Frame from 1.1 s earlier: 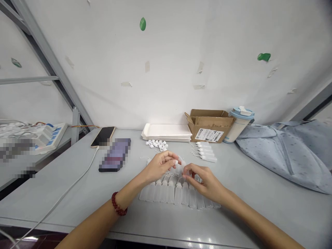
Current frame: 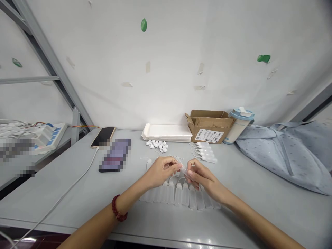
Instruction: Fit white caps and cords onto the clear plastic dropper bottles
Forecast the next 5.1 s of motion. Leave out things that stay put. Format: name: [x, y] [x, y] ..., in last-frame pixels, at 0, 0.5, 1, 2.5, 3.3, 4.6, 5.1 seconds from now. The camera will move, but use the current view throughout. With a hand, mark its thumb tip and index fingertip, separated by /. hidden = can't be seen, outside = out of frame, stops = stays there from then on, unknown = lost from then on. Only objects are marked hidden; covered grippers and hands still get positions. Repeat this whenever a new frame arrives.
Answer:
left hand: [182, 165]/[179, 173] [183, 166]/[184, 169] [182, 165]/[176, 175] [184, 168]/[181, 177] [182, 163]/[178, 174] [183, 167]/[179, 178] [181, 163]/[178, 178]
right hand: [189, 170]/[191, 175] [189, 169]/[191, 173] [187, 171]/[189, 175] [189, 168]/[191, 174] [187, 174]/[185, 167] [190, 170]/[184, 170] [189, 172]/[183, 166]

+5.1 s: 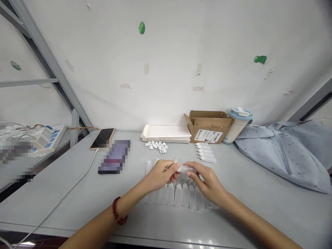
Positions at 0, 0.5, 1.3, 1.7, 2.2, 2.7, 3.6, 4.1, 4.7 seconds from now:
clear plastic dropper bottle: [186, 169] [188, 170] [192, 164] [207, 161] [216, 165] stops
clear plastic dropper bottle: hidden hidden hidden [176, 167] [176, 167] [178, 167] [189, 165] [186, 165] [185, 167]
small white cap: [179, 168] [182, 170] [187, 163] [201, 161] [204, 162] [208, 163] stops
left hand: [180, 163]/[177, 178] [182, 167]/[176, 180] [176, 160]/[178, 165] [158, 149]/[162, 149] [164, 154]/[169, 152] [165, 153]/[169, 155] [166, 154]/[167, 160] [178, 161]/[174, 160] [180, 163]/[181, 163]
right hand: [188, 172]/[182, 167] [189, 173]/[184, 169] [193, 165]/[189, 162] [207, 163]/[204, 162] [190, 166]/[184, 161] [182, 170]/[174, 168] [187, 163]/[183, 163] [187, 171]/[182, 171] [190, 176]/[183, 177]

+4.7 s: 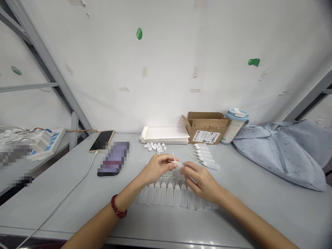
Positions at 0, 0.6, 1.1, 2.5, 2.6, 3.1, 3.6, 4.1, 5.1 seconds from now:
small white cap: [175, 163] [179, 168] [180, 168] [181, 168] [181, 169] [180, 169] [181, 170] [178, 167] [179, 167]
left hand: [178, 164]/[179, 164] [180, 170]/[182, 170] [181, 166]/[178, 177] [182, 169]/[183, 172] [182, 169]/[180, 177] [181, 165]/[179, 177] [182, 168]/[183, 174] [179, 163]/[174, 176] [181, 168]/[180, 176]
right hand: [188, 176]/[181, 177] [187, 168]/[187, 173] [186, 166]/[187, 171] [187, 165]/[188, 169] [187, 164]/[188, 170] [187, 164]/[188, 169] [186, 164]/[187, 170] [186, 173]/[182, 167] [187, 169]/[184, 173]

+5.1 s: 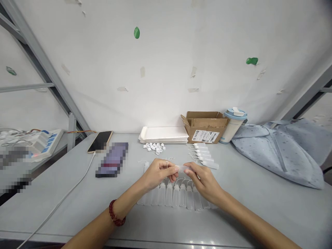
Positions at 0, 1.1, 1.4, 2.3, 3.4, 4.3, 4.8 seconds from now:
clear plastic dropper bottle: [184, 169] [184, 170] [187, 165] [209, 167] stops
clear plastic dropper bottle: hidden hidden hidden [169, 168] [169, 168] [169, 168] [176, 169]
small white cap: [178, 167] [177, 170] [181, 165] [204, 167] stops
left hand: [180, 168]/[179, 176] [180, 167]/[176, 179] [171, 159]/[171, 167] [161, 155]/[164, 154] [161, 154]/[160, 163] [161, 153]/[162, 154] [166, 157]/[166, 151]
right hand: [186, 169]/[183, 173] [185, 172]/[180, 175] [189, 163]/[188, 172] [214, 169]/[211, 170] [211, 168]/[211, 163] [176, 173]/[168, 171] [176, 170]/[172, 174]

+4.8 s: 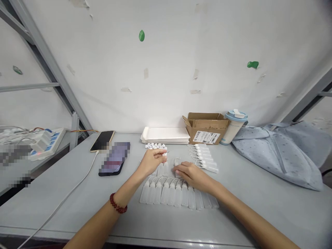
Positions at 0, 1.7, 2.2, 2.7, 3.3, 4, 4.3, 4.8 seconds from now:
clear plastic dropper bottle: [177, 169] [173, 163] [174, 164] [174, 165] [179, 168] stops
small white cap: [164, 155] [169, 155] [170, 155] [170, 156] [174, 160] [174, 160] [173, 161] [174, 164]
left hand: [168, 157]/[168, 152] [173, 156]/[172, 156] [174, 156]/[173, 156] [174, 157]/[173, 157] [179, 161]/[178, 161] [176, 163]/[177, 160] [175, 159]/[176, 163] [177, 163]/[175, 166]

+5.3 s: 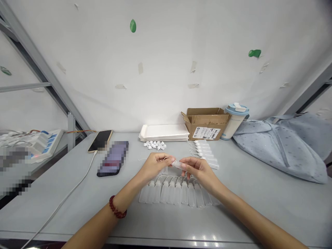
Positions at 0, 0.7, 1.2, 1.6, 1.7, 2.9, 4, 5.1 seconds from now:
left hand: [175, 159]/[176, 162] [177, 163]/[177, 165] [175, 161]/[174, 163] [176, 160]/[175, 163] [176, 160]/[175, 163] [174, 155]/[174, 165] [178, 161]/[176, 172] [177, 159]/[177, 170]

